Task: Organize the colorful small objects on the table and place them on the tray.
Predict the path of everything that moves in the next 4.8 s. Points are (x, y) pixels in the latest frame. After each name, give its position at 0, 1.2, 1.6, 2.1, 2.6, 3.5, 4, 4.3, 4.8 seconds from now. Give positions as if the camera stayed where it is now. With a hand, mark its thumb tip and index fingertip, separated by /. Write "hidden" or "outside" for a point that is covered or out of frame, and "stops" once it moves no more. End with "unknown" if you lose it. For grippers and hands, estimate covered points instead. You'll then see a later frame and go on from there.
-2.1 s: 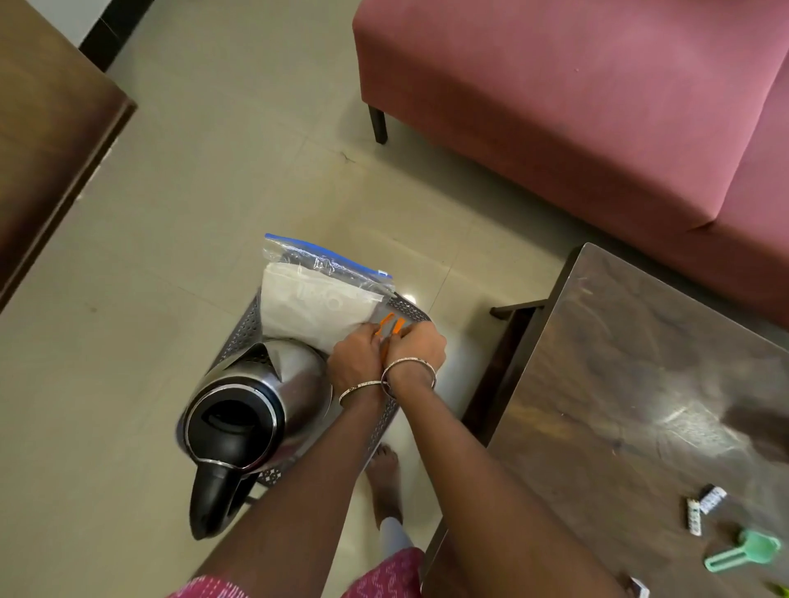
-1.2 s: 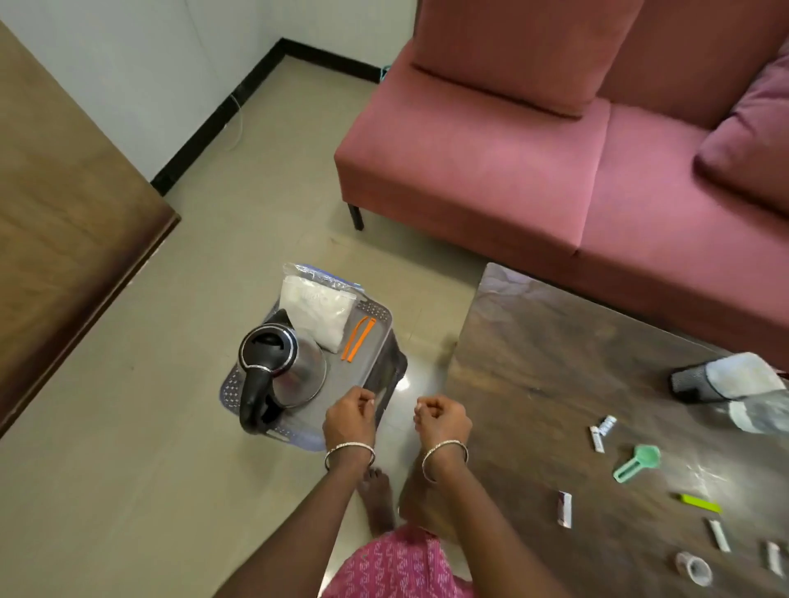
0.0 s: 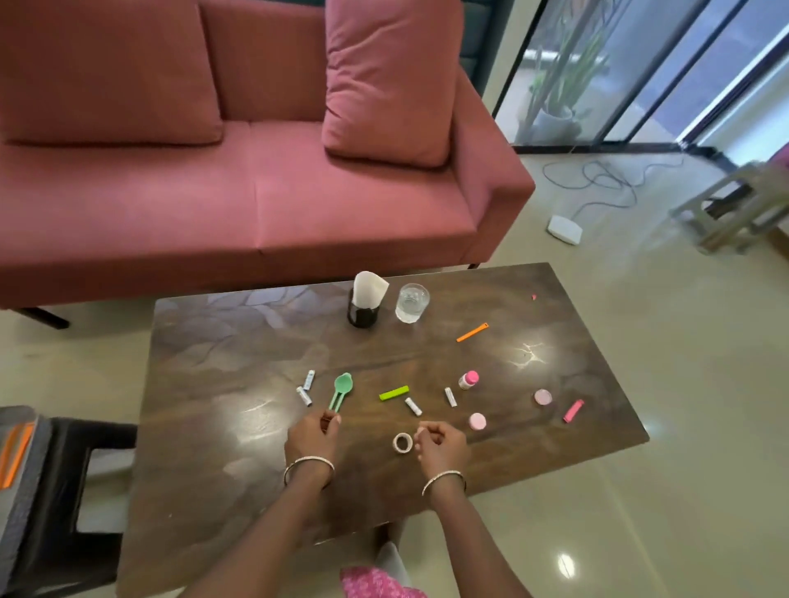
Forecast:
orange bag clip: (472, 332) (489, 317) (487, 316) (458, 340) (413, 367) outside outside outside outside
pink bag clip: (573, 411) (573, 411) (574, 407) (566, 403) (479, 401) (181, 522) (66, 504) (38, 472) (23, 442)
left hand: (338, 419)/(339, 420) (468, 338)/(459, 331) (462, 340)/(460, 338) (441, 371)/(440, 368) (408, 404)/(405, 401) outside outside outside outside
right hand: (420, 436)/(415, 429) (540, 396)/(537, 390) (568, 405)/(573, 413) (562, 405)/(555, 410) (474, 404)/(479, 407) (163, 554)/(175, 552) (34, 535)/(47, 532) (5, 489)/(14, 488) outside/(4, 445)

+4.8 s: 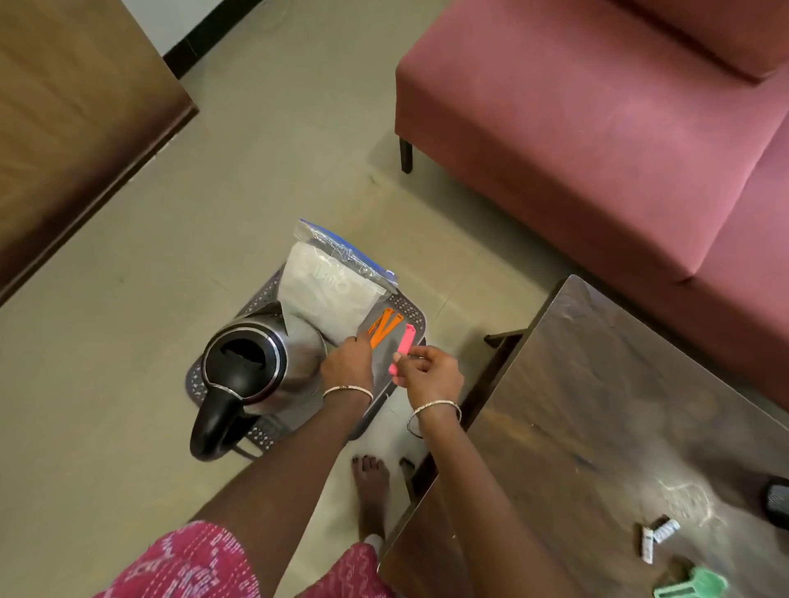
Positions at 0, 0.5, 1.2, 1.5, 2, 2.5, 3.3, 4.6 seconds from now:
orange bag clip: (381, 328) (380, 324) (370, 341) stops
pink bag clip: (402, 349) (398, 339) (401, 326) (394, 344) stops
mint green scoop: (699, 586) (699, 586) (699, 586) (699, 586) (699, 586) (699, 586) (699, 586) outside
left hand: (363, 351)/(362, 342) (358, 347)/(361, 344) (345, 373)/(354, 370) (357, 397)/(364, 393) (423, 559)/(427, 556) outside outside outside
right hand: (397, 357)/(402, 357) (398, 336)/(399, 339) (401, 345)/(391, 354) (409, 400)/(403, 399) (494, 586)/(488, 577) outside outside outside

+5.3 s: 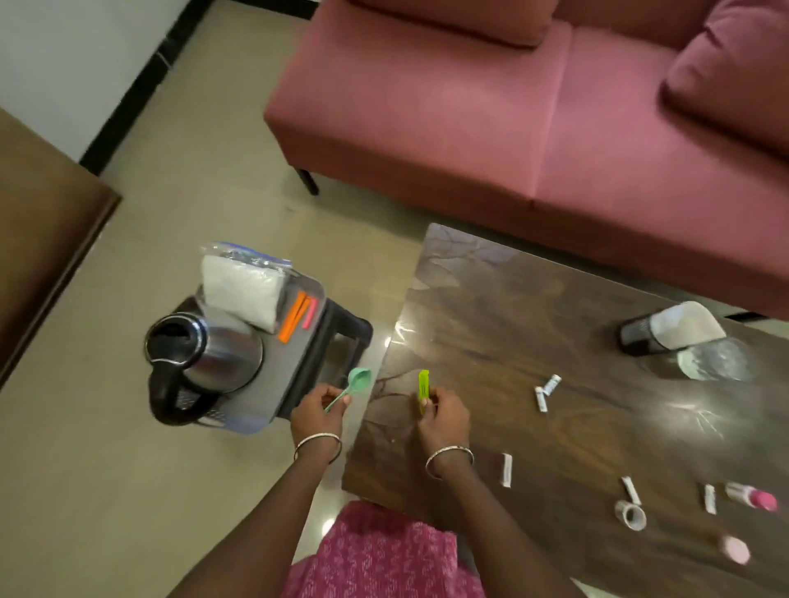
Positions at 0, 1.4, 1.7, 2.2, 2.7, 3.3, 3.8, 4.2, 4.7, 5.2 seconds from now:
lime green bag clip: (424, 386) (303, 323) (299, 321) (306, 325) (308, 312) stops
mint green scoop: (353, 385) (298, 357) (299, 356) (301, 350) (300, 349) (293, 342) (290, 352) stops
left hand: (349, 400)/(345, 401) (272, 373)/(281, 361) (275, 374)/(283, 361) (275, 372)/(284, 360) (281, 369)/(284, 357) (287, 358)/(290, 350) (425, 408)/(432, 403) (507, 451)/(511, 447) (574, 481)/(573, 474) (638, 535)/(649, 508)
right hand: (427, 404)/(423, 402) (302, 308)/(301, 306) (303, 302)/(299, 301) (302, 310)/(301, 309) (320, 312)/(313, 310) (386, 361)/(378, 358) (483, 420)/(476, 415) (599, 464)/(589, 457) (685, 516)/(675, 504) (780, 537)/outside

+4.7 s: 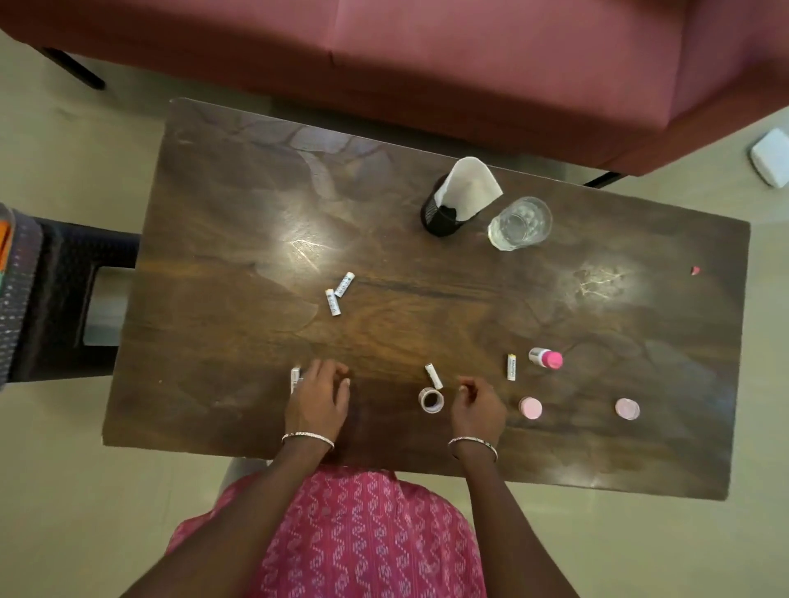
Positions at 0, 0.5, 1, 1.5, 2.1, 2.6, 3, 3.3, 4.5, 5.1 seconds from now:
small tape roll: (430, 399) (430, 399) (435, 401) (352, 370) (154, 368) outside outside outside outside outside
small bottle with pink cap: (546, 358) (546, 358) (540, 361) (424, 382) (215, 348) (2, 321) outside outside outside outside
left hand: (344, 384)/(344, 377) (429, 418)/(444, 390) (422, 424)/(434, 399) (354, 392)/(353, 364) (159, 393)/(148, 361) outside outside outside outside outside
right hand: (465, 392)/(459, 382) (552, 391)/(570, 369) (536, 364)/(544, 352) (413, 395)/(424, 375) (210, 369)/(215, 339) outside outside outside outside outside/(5, 286)

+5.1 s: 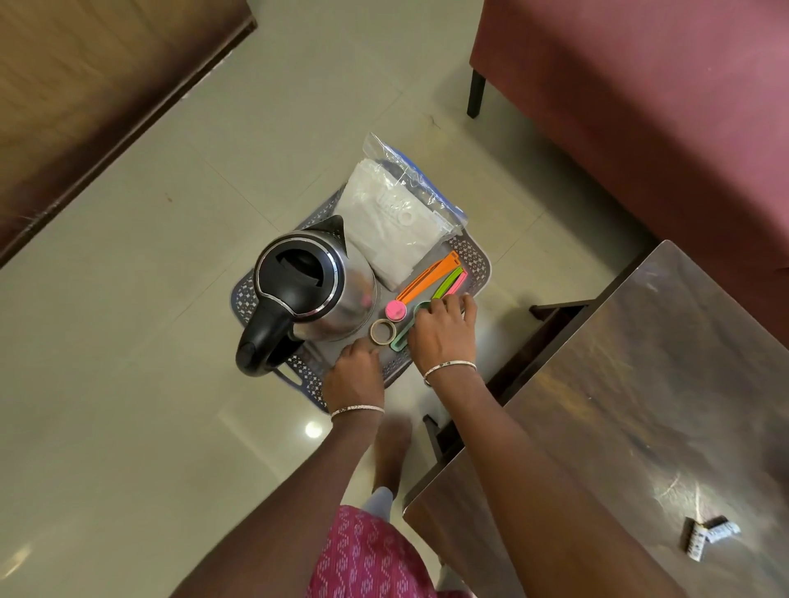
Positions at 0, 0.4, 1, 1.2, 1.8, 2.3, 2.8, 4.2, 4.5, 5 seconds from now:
white rectangular eraser: outside outside outside outside outside outside outside (358, 391) (372, 369) (382, 359)
white battery: outside outside outside outside outside outside outside (505, 455) (474, 422) (446, 384)
left hand: (374, 352)/(367, 350) (372, 344)/(374, 328) (451, 420)/(458, 407) (509, 495)/(517, 485) outside outside outside (355, 405)/(348, 398) (357, 375)/(360, 365) (366, 370)/(371, 363)
right hand: (423, 328)/(428, 321) (433, 334)/(432, 329) (520, 457)/(511, 440) (582, 523)/(570, 503) outside outside outside (482, 454)/(494, 455) (454, 423)/(465, 420) (436, 389)/(441, 382)

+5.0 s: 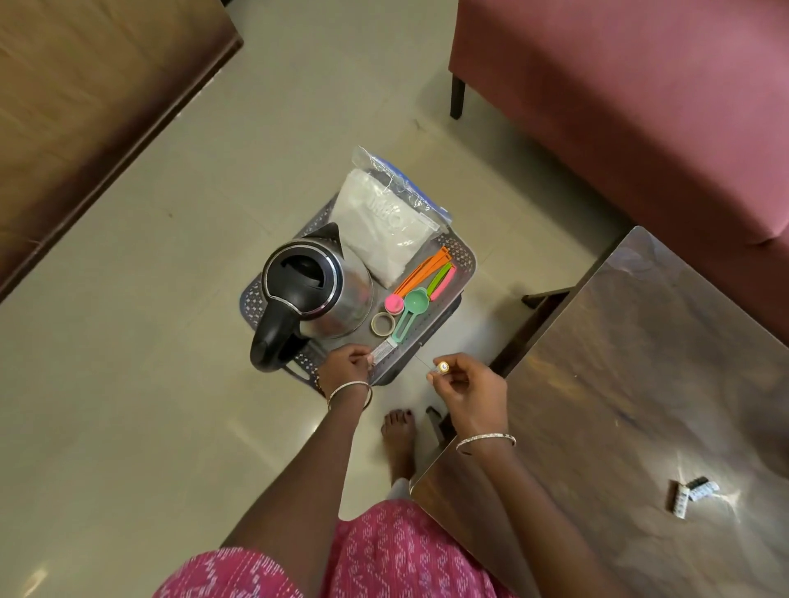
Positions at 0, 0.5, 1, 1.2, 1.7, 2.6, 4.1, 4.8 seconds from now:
white rectangular eraser: (382, 351) hidden hidden hidden hidden hidden hidden (419, 385)
white battery: (440, 369) (369, 336) stops
white battery: (681, 501) (681, 501) (681, 501) (681, 501) (681, 501) (681, 501) (663, 494) (476, 442)
white battery: (704, 490) (704, 490) (704, 490) (704, 490) (704, 490) (704, 490) (719, 519) (569, 446)
left hand: (368, 363)/(372, 356) (330, 377)/(341, 362) (342, 365)/(350, 352) (341, 369)/(351, 352) (341, 370)/(348, 355) (586, 498)/(595, 496) (680, 507)/(665, 483) (485, 445)/(477, 438)
right hand: (433, 374)/(436, 368) (373, 340)/(367, 334) (363, 331)/(367, 328) (364, 330)/(370, 326) (363, 335)/(373, 327) (679, 571)/(675, 563) (723, 513)/(726, 521) (575, 452)/(579, 444)

